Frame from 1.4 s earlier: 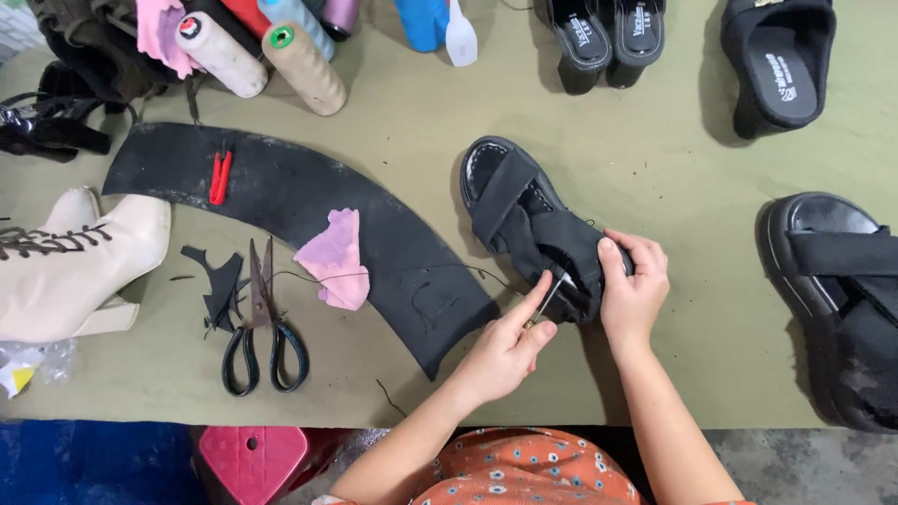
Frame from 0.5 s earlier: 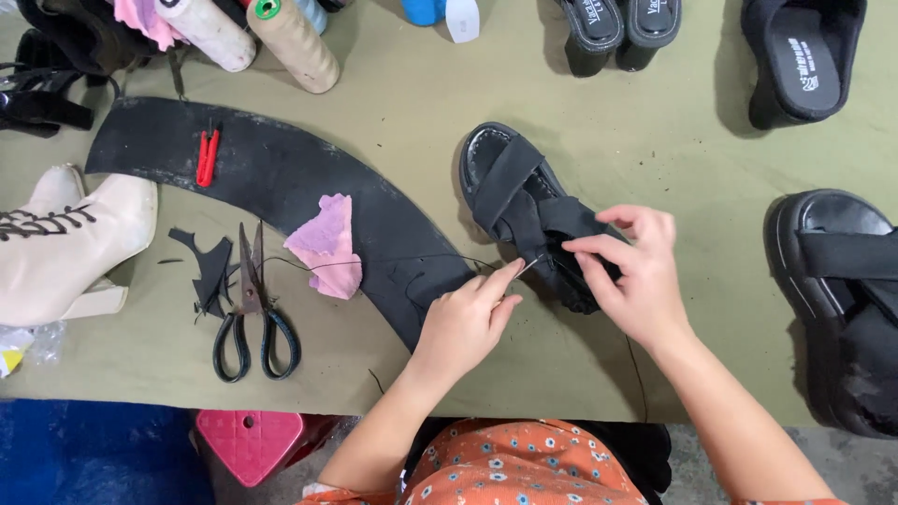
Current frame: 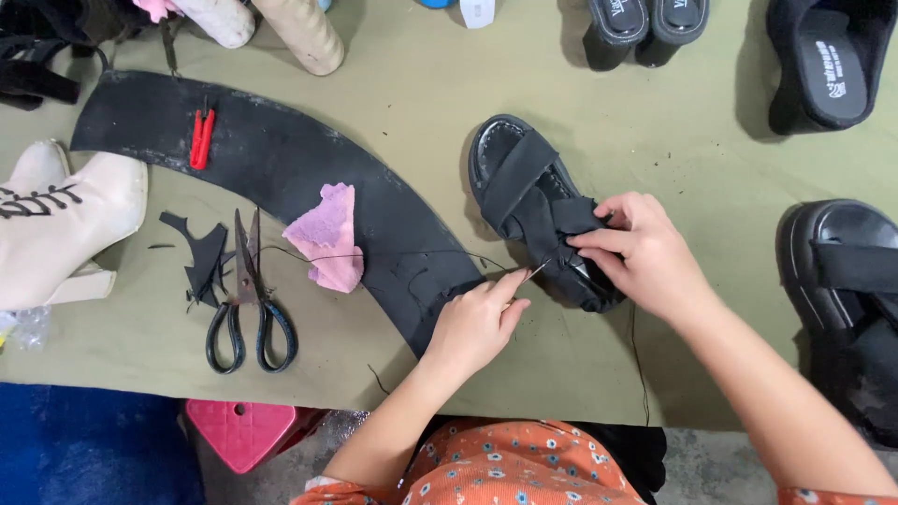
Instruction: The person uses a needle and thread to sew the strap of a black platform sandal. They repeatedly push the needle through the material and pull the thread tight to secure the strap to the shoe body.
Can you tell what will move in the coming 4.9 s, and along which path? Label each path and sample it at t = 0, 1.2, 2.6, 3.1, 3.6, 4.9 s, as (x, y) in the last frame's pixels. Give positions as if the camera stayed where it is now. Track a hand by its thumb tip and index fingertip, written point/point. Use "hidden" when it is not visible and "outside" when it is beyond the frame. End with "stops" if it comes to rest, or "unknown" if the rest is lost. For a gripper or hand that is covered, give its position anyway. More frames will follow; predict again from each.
black cross-strap platform sandal: (540, 213) (555, 220) (558, 223) (567, 225) (571, 218) (565, 229)
wooden-handled stitching awl: (519, 285) (501, 250) (473, 282) (539, 218) (543, 224) (533, 220)
black sewing thread: (633, 330) (637, 344) (636, 330) (637, 342) (640, 261) (690, 230)
left hand: (523, 302)/(525, 277) (527, 266)/(542, 270) (510, 285)/(502, 299) (567, 217)/(563, 223) (581, 233)/(573, 247) (570, 229)/(564, 241)
right hand: (585, 246)/(581, 241) (601, 232)/(598, 233) (647, 249)/(637, 253) (625, 261)/(619, 244) (668, 210)/(656, 222) (855, 284)/(883, 249)

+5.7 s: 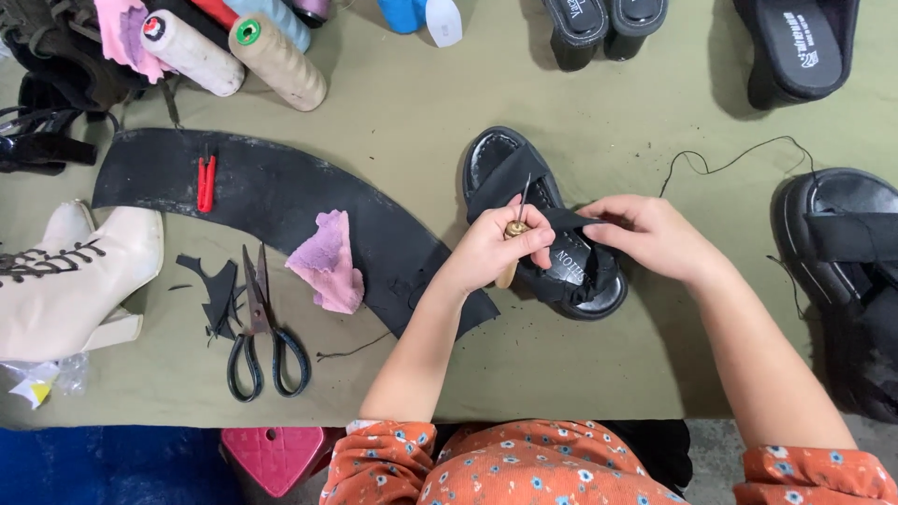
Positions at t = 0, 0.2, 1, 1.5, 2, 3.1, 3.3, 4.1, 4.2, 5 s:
wooden-handled stitching awl: (515, 230) (515, 229) (511, 229) (518, 230) (525, 243) (527, 265) (522, 261) (508, 261) (510, 262) (498, 256)
black sewing thread: (723, 167) (725, 165) (733, 155) (746, 285) (722, 297) (731, 293) (730, 294) stops
left hand: (553, 232)/(548, 245) (553, 231)/(552, 244) (549, 229)/(540, 243) (553, 231)/(545, 244) (537, 244)/(550, 240) (543, 257)/(553, 255) (540, 255)/(551, 256) (530, 264)/(544, 267) (534, 264)/(547, 267) (523, 257)/(538, 257)
right hand: (583, 230)/(573, 222) (612, 241)/(587, 232) (659, 227)/(666, 250) (683, 186)/(674, 209) (593, 236)/(589, 217) (597, 233)/(597, 217) (596, 236)/(594, 219) (598, 236)/(598, 230) (597, 237)/(600, 233) (609, 226)/(608, 230)

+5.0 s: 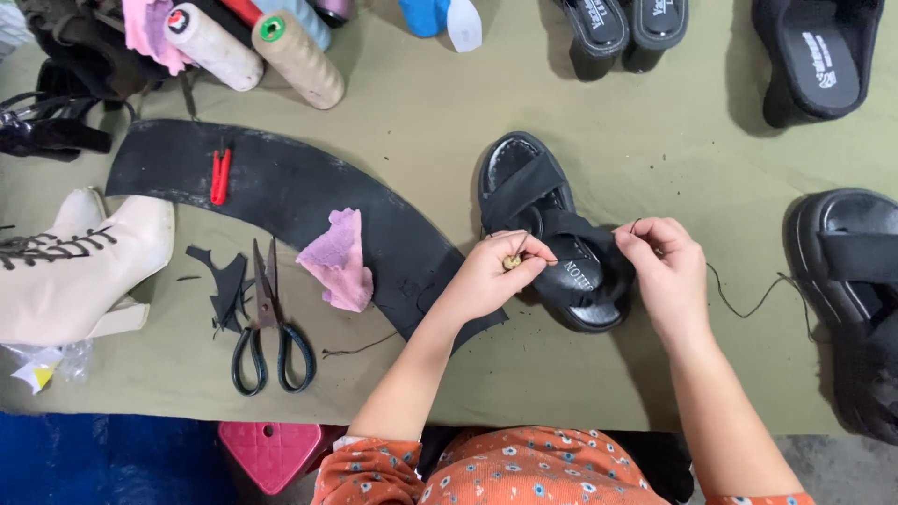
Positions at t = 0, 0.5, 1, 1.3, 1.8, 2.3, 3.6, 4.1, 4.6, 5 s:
wooden-handled stitching awl: (512, 261) (412, 288) (429, 280) (513, 292) (575, 290) (561, 306) (557, 273) (543, 269) stops
black sewing thread: (739, 314) (719, 275) (737, 291) stops
left hand: (536, 262)/(551, 264) (435, 276)/(434, 271) (447, 277)/(446, 254) (512, 318)/(526, 287) (581, 301)/(589, 279) (568, 318)/(574, 295) (565, 280)/(559, 269) (553, 272)/(561, 273) stops
right hand: (622, 236)/(621, 240) (776, 240)/(773, 235) (588, 277)/(619, 205) (614, 241)/(614, 240) (593, 253)/(605, 235) (571, 265)/(595, 227) (612, 242)/(611, 240) (613, 242)/(611, 241) (642, 233)/(613, 234) (629, 264)/(615, 260)

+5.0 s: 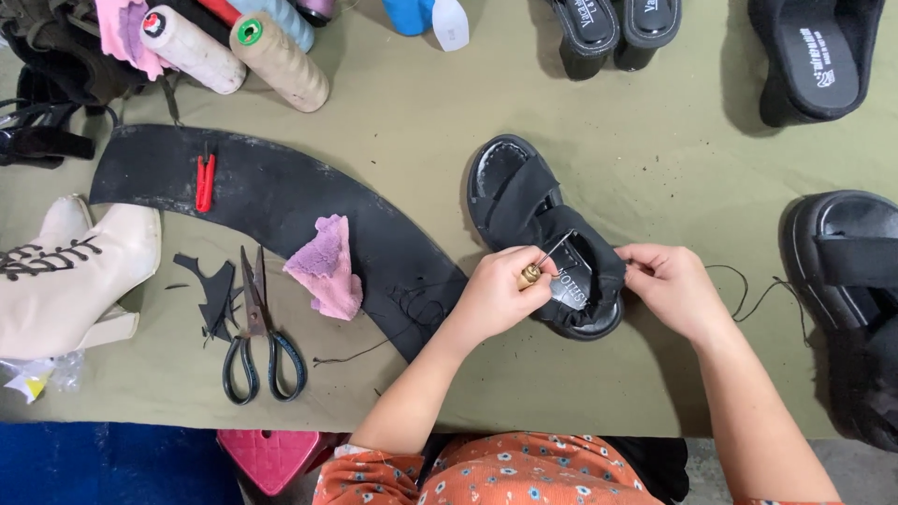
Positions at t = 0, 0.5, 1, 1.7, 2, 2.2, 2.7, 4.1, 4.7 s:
wooden-handled stitching awl: (530, 274) (530, 274) (517, 318) (549, 294) (552, 290) (550, 292) (545, 293) (538, 300) (545, 301)
black sewing thread: (734, 297) (735, 300) (714, 296) stops
left hand: (545, 278)/(547, 280) (544, 276)/(549, 277) (522, 327)/(544, 266) (544, 307)/(551, 286) (547, 303)/(554, 286) (545, 306)/(551, 291) (526, 304)/(529, 288) (536, 317)/(527, 279) (539, 316)/(536, 277)
right hand: (620, 270)/(606, 266) (631, 268)/(605, 259) (603, 270)/(613, 243) (617, 265)/(619, 246) (618, 264)/(619, 246) (617, 263)/(619, 246) (617, 269)/(616, 253) stops

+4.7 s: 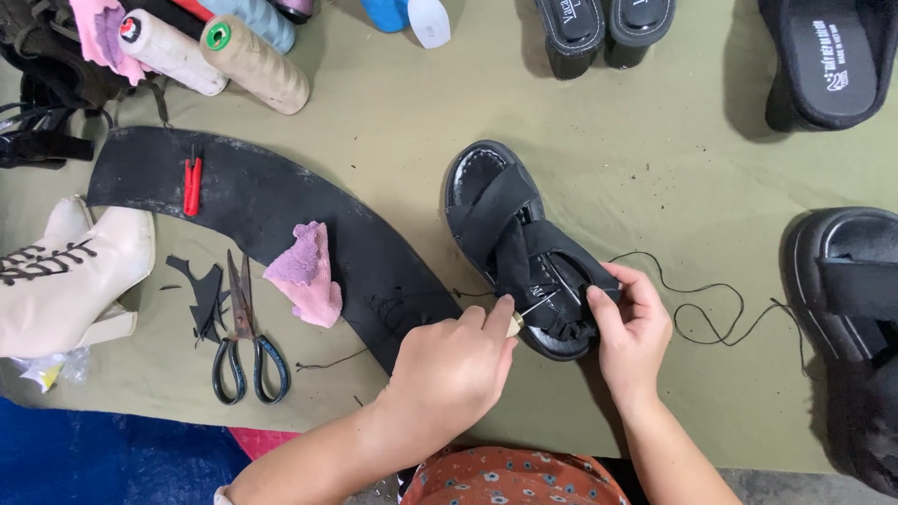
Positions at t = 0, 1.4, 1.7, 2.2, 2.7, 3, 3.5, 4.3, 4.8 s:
right hand: (594, 290)/(599, 272) (542, 318)/(562, 287) (531, 322)/(561, 291) (537, 320)/(588, 281) (593, 284)/(595, 277) stops

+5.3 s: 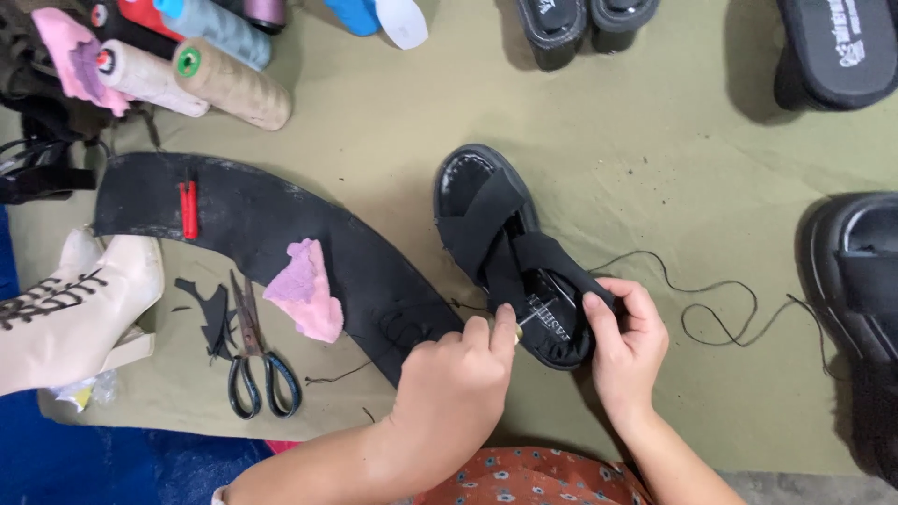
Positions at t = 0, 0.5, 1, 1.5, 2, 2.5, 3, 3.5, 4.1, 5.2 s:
black cross-strap platform sandal: (516, 255) (516, 263) (519, 270) (523, 271) (526, 272) (520, 271) (523, 271) (518, 268) stops
wooden-handled stitching awl: (515, 332) (240, 257) outside (22, 74) (32, 75) (30, 43) (485, 363) (492, 346) stops
left hand: (488, 347)/(502, 313) (247, 309)/(224, 234) (25, 137)/outside (50, 111)/(21, 89) (67, 101)/(42, 93) (25, 59)/(76, 56) (485, 380)/(471, 366) (492, 362)/(465, 362) (494, 361)/(468, 359) (497, 358)/(469, 350)
right hand: (592, 298)/(591, 294) (592, 305)/(594, 296) (592, 309)/(593, 302) (598, 310)/(595, 303) (600, 311)/(598, 302) (597, 309)/(599, 302) (602, 314)/(598, 308) (599, 310)/(597, 305) stops

